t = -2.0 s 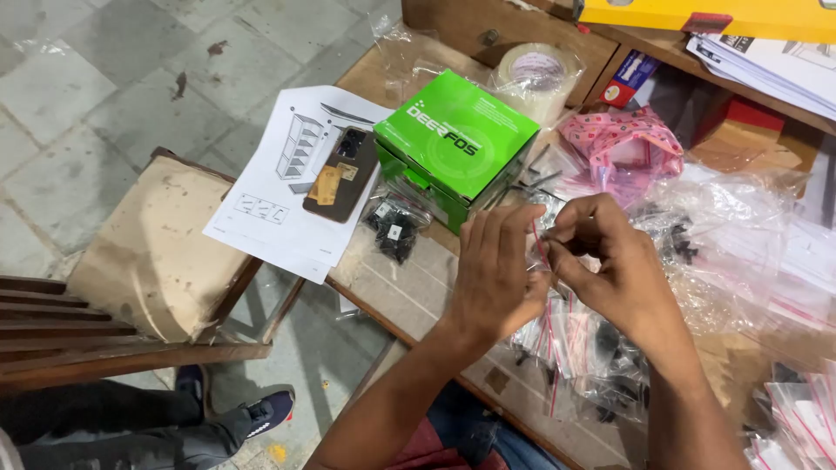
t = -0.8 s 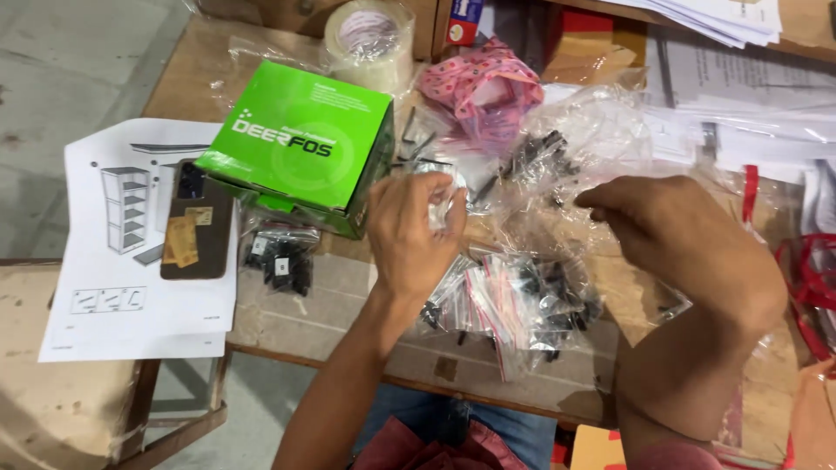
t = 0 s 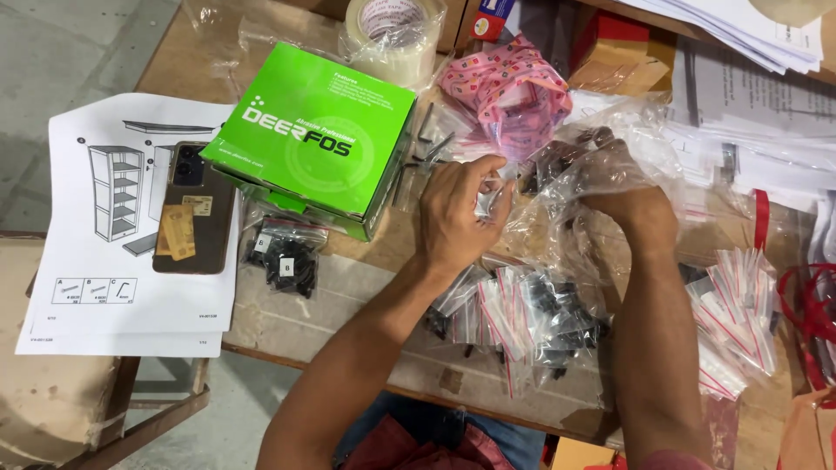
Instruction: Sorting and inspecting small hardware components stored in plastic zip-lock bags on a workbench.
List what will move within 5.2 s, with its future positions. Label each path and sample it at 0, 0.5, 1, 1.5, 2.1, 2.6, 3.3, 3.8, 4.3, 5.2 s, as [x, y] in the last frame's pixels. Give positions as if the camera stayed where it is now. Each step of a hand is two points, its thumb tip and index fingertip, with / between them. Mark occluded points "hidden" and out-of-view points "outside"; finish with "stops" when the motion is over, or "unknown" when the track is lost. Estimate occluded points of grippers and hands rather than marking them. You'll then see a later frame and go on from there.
small zip-lock bag with red stripe: [491, 196] [487, 202] [493, 203] [489, 208] [488, 204] [496, 213] [489, 202] [486, 206] [485, 204] [485, 212]
large clear plastic bag of black screws: [598, 183] [602, 182] [610, 196] [602, 197] [596, 172] stops
handful of black screws: hidden hidden hidden [625, 164] [607, 248] [521, 195] [528, 195] hidden hidden hidden
left hand: [507, 185]/[500, 159] [506, 192]/[499, 165] [509, 194]/[502, 170] [507, 199]/[499, 173] [512, 201]/[497, 174] [519, 226]/[497, 182] [506, 216]/[488, 175] [503, 225]/[480, 187] [503, 218]/[486, 181] [507, 217]/[489, 178]
right hand: [573, 209]/[569, 150] [588, 175]/[588, 149] [618, 127]/[608, 125] [624, 130]/[614, 138] [616, 236]/[603, 241] [504, 190]/[490, 202] [516, 163]/[494, 179] [505, 204]/[477, 170] [499, 201]/[480, 156] [495, 185]/[471, 186]

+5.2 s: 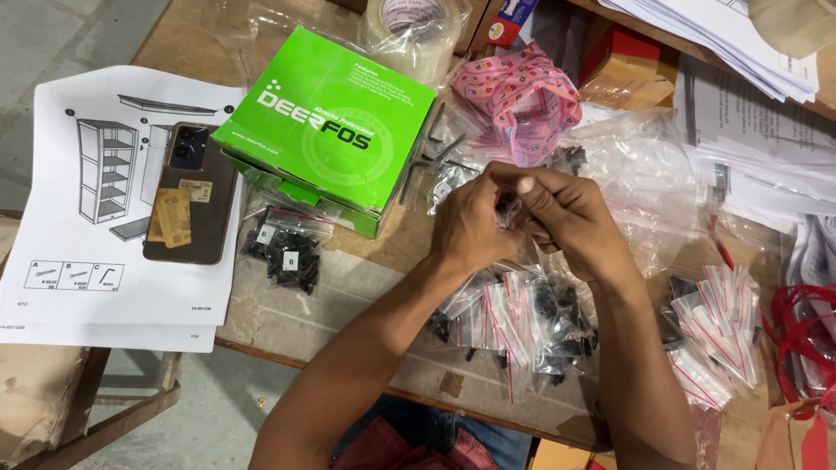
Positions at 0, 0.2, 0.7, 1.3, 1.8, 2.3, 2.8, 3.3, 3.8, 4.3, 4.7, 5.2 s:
small zip-lock bag with red stripe: [508, 209] [510, 202] [483, 201] [471, 200] [500, 203] [501, 204] [498, 201] [504, 199] [503, 203] [502, 211] [501, 203] [502, 202]
handful of black screws: hidden [564, 198] [577, 190] [575, 189] [572, 188] [571, 190] [569, 192] [563, 193] [557, 195] [551, 196] [551, 183] [552, 168]
left hand: [529, 215]/[515, 175] [527, 216]/[514, 177] [495, 184]/[520, 178] [493, 188]/[506, 173] [531, 229]/[524, 188] [535, 228]/[519, 196] [529, 221]/[515, 191] [530, 222]/[520, 185] [523, 223]/[515, 192] stops
right hand: [529, 183]/[501, 181] [562, 154]/[523, 162] [573, 159]/[546, 148] [583, 148]/[558, 172] [548, 176]/[534, 164] [559, 156]/[528, 162] [559, 172]/[541, 143] [545, 163]/[532, 176] [535, 167]/[520, 171] [516, 190]/[510, 188] [560, 153]/[532, 154] [562, 167]/[545, 136]

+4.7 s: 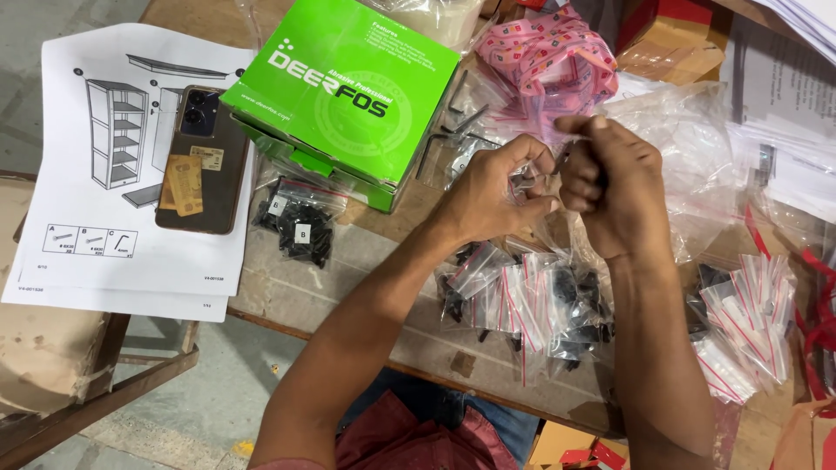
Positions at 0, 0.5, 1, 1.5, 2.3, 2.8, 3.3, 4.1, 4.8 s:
small zip-lock bag with red stripe: [526, 181] [527, 180] [526, 182] [529, 181] [524, 193] [524, 179] [521, 169] [499, 178] [552, 118]
large clear plastic bag of black screws: [673, 154] [673, 154] [673, 154] [673, 154] [673, 154] [673, 154] [654, 155] [706, 154] [706, 154]
handful of black screws: [584, 162] [585, 145] [581, 156] [578, 147] [561, 164] hidden hidden hidden hidden
left hand: [552, 206]/[544, 175] [552, 206]/[545, 169] [552, 207]/[540, 171] [553, 206]/[542, 164] [542, 215]/[540, 201] [542, 199]/[547, 166] [521, 181]/[549, 145] [479, 158]/[545, 114] [539, 174]/[543, 142]
right hand: [596, 128]/[564, 128] [596, 144]/[580, 108] [599, 142]/[575, 113] [594, 129]/[571, 120] [536, 158]/[528, 138] [593, 131]/[570, 139] [639, 171]/[625, 150] [632, 193]/[622, 173] [561, 167]/[558, 152]

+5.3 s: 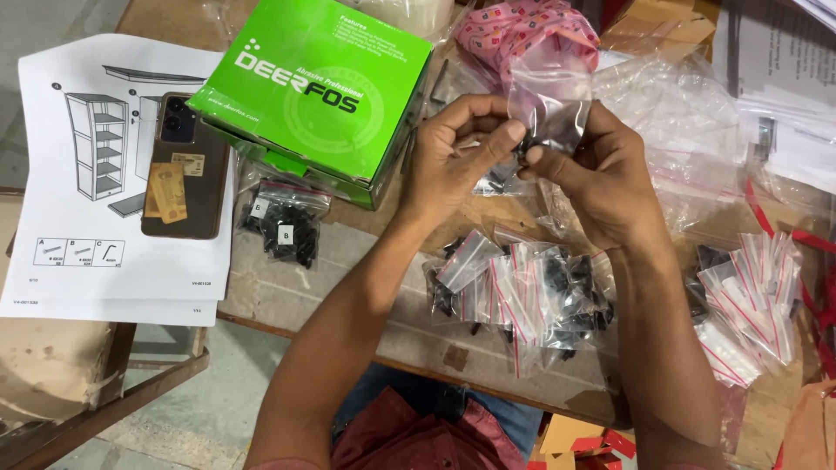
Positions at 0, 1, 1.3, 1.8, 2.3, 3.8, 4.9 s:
small zip-lock bag with red stripe: [549, 111] [527, 99] [526, 102] [527, 94] [522, 98] [515, 112] [512, 95]
left hand: [515, 132]/[514, 110] [515, 150]/[505, 104] [508, 137]/[500, 98] [504, 129]/[501, 98] [499, 124]/[496, 92] [496, 150]/[491, 91] [498, 129]/[482, 85]
right hand: [537, 148]/[543, 119] [550, 129]/[550, 110] [551, 128]/[549, 109] [553, 134]/[550, 113] [549, 136]/[549, 116] [545, 135]/[544, 116] [543, 133]/[541, 117]

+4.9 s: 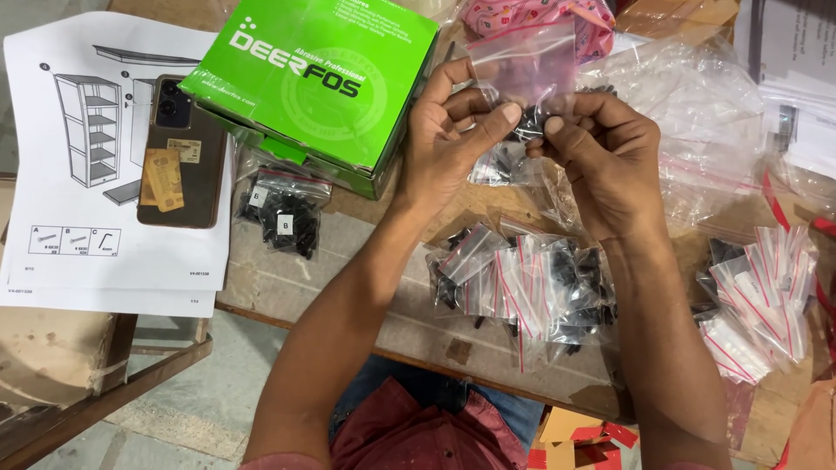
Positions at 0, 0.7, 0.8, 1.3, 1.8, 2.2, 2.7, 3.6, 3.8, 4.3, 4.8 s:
small zip-lock bag with red stripe: [524, 81] [528, 116] [530, 111] [534, 110] [533, 96] [534, 109] [545, 83] [548, 75] [546, 77] [541, 77] [522, 82]
left hand: [509, 117]/[492, 70] [516, 137]/[494, 68] [510, 125]/[491, 68] [505, 119]/[495, 73] [503, 118]/[491, 66] [507, 118]/[495, 70] [530, 149]/[509, 77] [506, 129]/[490, 64] [507, 126]/[489, 65] [504, 123]/[483, 64] [505, 122]/[498, 77]
right hand: [556, 122]/[554, 105] [561, 118]/[568, 98] [564, 117]/[570, 98] [570, 108]/[567, 107] [570, 111]/[565, 105] [572, 111]/[570, 109] [544, 136]/[553, 110] [556, 120]/[553, 107] [556, 120]/[551, 109] [569, 115]/[555, 110] [565, 117]/[547, 112]

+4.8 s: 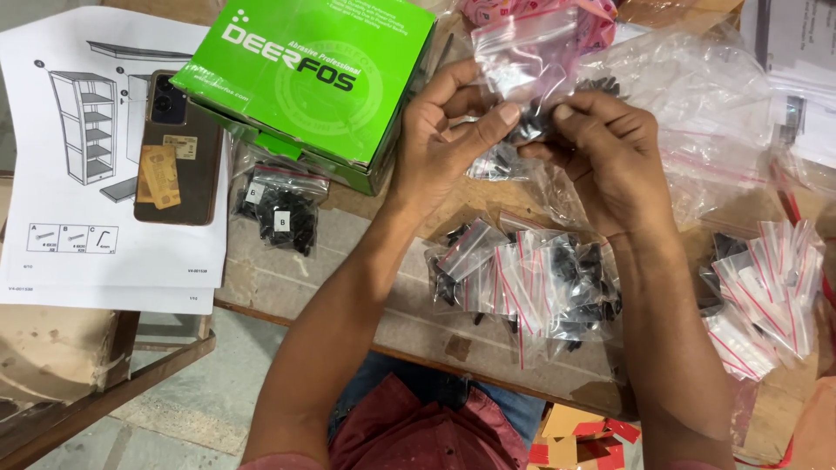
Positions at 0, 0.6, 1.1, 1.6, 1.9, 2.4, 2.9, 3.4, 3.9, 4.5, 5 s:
small zip-lock bag with red stripe: [526, 74] [516, 139] [518, 137] [521, 146] [519, 150] [532, 157] [527, 161] [527, 154] [536, 155] [538, 141] [534, 142]
large clear plastic bag of black screws: [679, 115] [679, 115] [645, 125] [657, 124] [650, 121] [670, 111] stops
single black screw: hidden hidden hidden hidden hidden [574, 162] [547, 150] [536, 149] [526, 148] hidden hidden
left hand: [508, 116]/[501, 70] [513, 142]/[523, 89] [521, 141]/[523, 88] [520, 147]/[531, 87] [521, 151]/[528, 90] [538, 162]/[532, 92] [531, 168]/[540, 92] [540, 171]/[541, 96] [539, 157]/[534, 85] [540, 145]/[527, 73] [528, 134]/[505, 61]
right hand: [570, 110]/[552, 105] [604, 153]/[589, 119] [648, 134]/[649, 139] [630, 122]/[630, 119] [646, 112]/[654, 108] [589, 170]/[586, 151] [574, 150]/[559, 129] [540, 138]/[544, 122] [568, 167]/[562, 140] [592, 146]/[574, 126] [567, 140]/[575, 128]

